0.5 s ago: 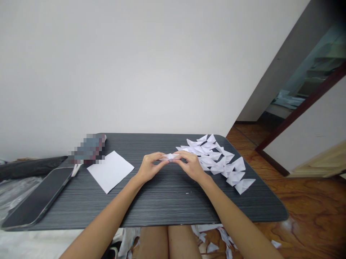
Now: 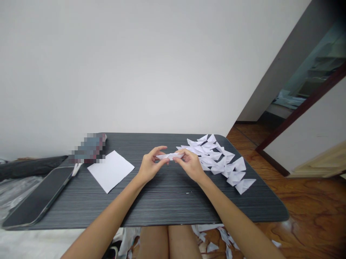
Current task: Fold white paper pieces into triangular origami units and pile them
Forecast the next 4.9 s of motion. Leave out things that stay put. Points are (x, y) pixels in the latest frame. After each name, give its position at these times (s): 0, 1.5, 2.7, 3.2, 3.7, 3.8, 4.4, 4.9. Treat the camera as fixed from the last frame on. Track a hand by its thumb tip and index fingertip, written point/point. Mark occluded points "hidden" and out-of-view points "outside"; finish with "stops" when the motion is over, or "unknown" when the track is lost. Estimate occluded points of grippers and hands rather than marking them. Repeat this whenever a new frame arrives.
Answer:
folded white paper origami unit: (170, 156) (170, 160) (170, 155) (174, 159) (183, 162) (185, 163) (203, 169) (208, 171)
white paper sheet: (110, 171) (110, 171) (110, 171) (110, 171) (109, 172) (110, 172) (113, 173) (128, 146)
stack of white paper squares: (110, 173) (110, 173) (110, 173) (110, 173) (109, 173) (110, 174) (114, 175) (118, 171)
left hand: (169, 160)/(167, 148) (171, 163)/(170, 166) (164, 157)/(166, 162) (164, 160)/(167, 162) (133, 177)/(130, 158) (133, 176)/(131, 160) (132, 171)/(133, 167) (130, 145)/(129, 146)
right hand: (174, 158)/(176, 157) (171, 159)/(171, 160) (179, 158)/(170, 150) (190, 155)/(181, 146) (174, 165)/(173, 168) (178, 162)/(177, 166) (178, 160)/(176, 165) (172, 161)/(167, 157)

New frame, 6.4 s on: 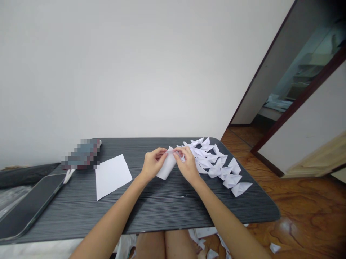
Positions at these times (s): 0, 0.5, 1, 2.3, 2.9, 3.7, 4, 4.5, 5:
white paper sheet: (168, 164) (167, 168) (167, 169) (165, 164) (156, 157) (158, 161) (162, 159) (162, 151) (165, 156)
left hand: (168, 154)/(169, 153) (169, 155)/(170, 153) (168, 155)/(170, 155) (160, 149)/(160, 149) (148, 145)/(148, 144) (152, 148)/(153, 152) (154, 150)/(157, 147) (157, 147)/(158, 149) (156, 148)/(161, 148)
right hand: (175, 154)/(173, 152) (174, 156)/(173, 158) (173, 157)/(174, 159) (171, 159)/(170, 163) (166, 166)/(167, 166) (172, 151)/(170, 156) (171, 150)/(169, 154) (167, 152)/(165, 153) (173, 154)/(167, 151)

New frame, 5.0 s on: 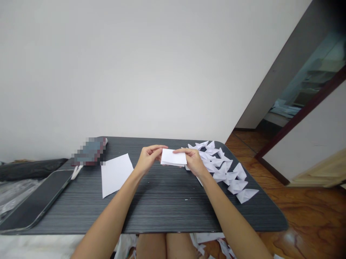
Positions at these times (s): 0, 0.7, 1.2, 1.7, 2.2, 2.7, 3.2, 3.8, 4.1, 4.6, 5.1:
white paper sheet: (174, 157) (174, 162) (176, 162) (176, 163) (174, 163) (165, 163) (170, 156) (175, 158) (173, 153) (176, 152) (178, 156)
left hand: (164, 149)/(168, 149) (170, 156)/(168, 164) (171, 157)/(171, 159) (170, 156)/(168, 165) (167, 155)/(163, 164) (162, 150)/(159, 160) (162, 147)/(166, 151) (168, 154)/(171, 153) (167, 154)/(171, 152) (170, 155)/(173, 153) (171, 156)/(173, 154)
right hand: (179, 155)/(174, 153) (181, 156)/(174, 149) (177, 154)/(175, 151) (177, 152)/(176, 152) (175, 155)/(173, 158) (169, 161)/(170, 168) (173, 152)/(172, 157) (181, 149)/(178, 152) (173, 159)/(173, 154) (176, 154)/(176, 154) (180, 151)/(180, 152)

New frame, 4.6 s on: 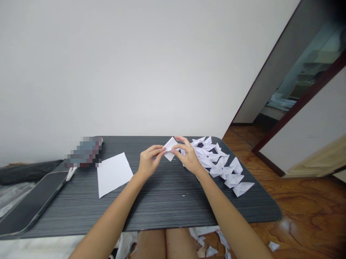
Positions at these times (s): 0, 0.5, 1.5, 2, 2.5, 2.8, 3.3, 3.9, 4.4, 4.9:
white paper sheet: (171, 149) (173, 154) (172, 155) (173, 155) (172, 152) (171, 152) (173, 154) (174, 156) (175, 159) (174, 162)
left hand: (165, 153)/(168, 151) (166, 153)/(168, 151) (168, 153)/(169, 154) (166, 153)/(169, 153) (162, 151)/(169, 143) (162, 153)/(167, 151) (169, 155)/(171, 151) (166, 150)/(169, 153) (168, 154)/(168, 155) (167, 157)/(169, 159)
right hand: (172, 152)/(171, 151) (175, 148)/(175, 149) (174, 151)/(177, 145) (174, 155)/(172, 142) (177, 154)/(172, 148) (176, 152)/(170, 152) (172, 155)/(170, 159) (174, 156)/(169, 154) (175, 156)/(174, 157) (173, 158)/(171, 160)

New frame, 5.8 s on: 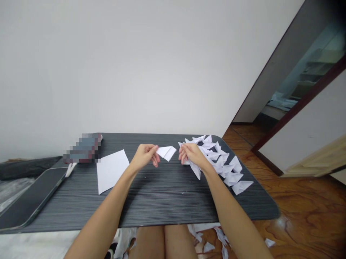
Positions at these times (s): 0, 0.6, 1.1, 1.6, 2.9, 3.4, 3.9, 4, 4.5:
white paper sheet: (167, 153) (169, 154) (164, 166) (168, 164) (164, 160) stops
left hand: (162, 148)/(160, 157) (165, 150)/(167, 152) (163, 162)/(164, 160) (166, 170)/(166, 166) (161, 165)/(165, 165) (157, 159)/(158, 163) (155, 160)/(158, 158) (155, 162)/(163, 161) (159, 164)/(158, 169)
right hand: (179, 145)/(178, 153) (170, 152)/(171, 152) (170, 163)/(166, 164) (171, 172)/(167, 165) (167, 163)/(166, 166) (169, 159)/(170, 162) (170, 160)/(168, 157) (170, 160)/(167, 158) (174, 167)/(172, 167)

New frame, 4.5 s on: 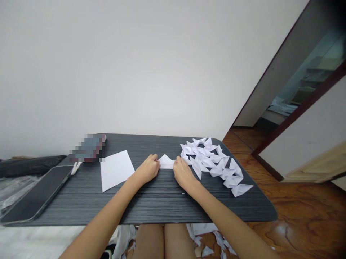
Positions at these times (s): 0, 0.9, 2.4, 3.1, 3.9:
white paper sheet: (166, 163) (164, 159) (165, 162) (166, 150) (162, 154)
left hand: (161, 164)/(160, 169) (159, 159)/(160, 160) (158, 164)/(161, 163) (152, 150)/(154, 149) (155, 152)/(157, 155)
right hand: (176, 168)/(174, 168) (170, 159)/(168, 161) (172, 162)/(169, 161) (171, 155)/(170, 155) (170, 155)/(169, 153)

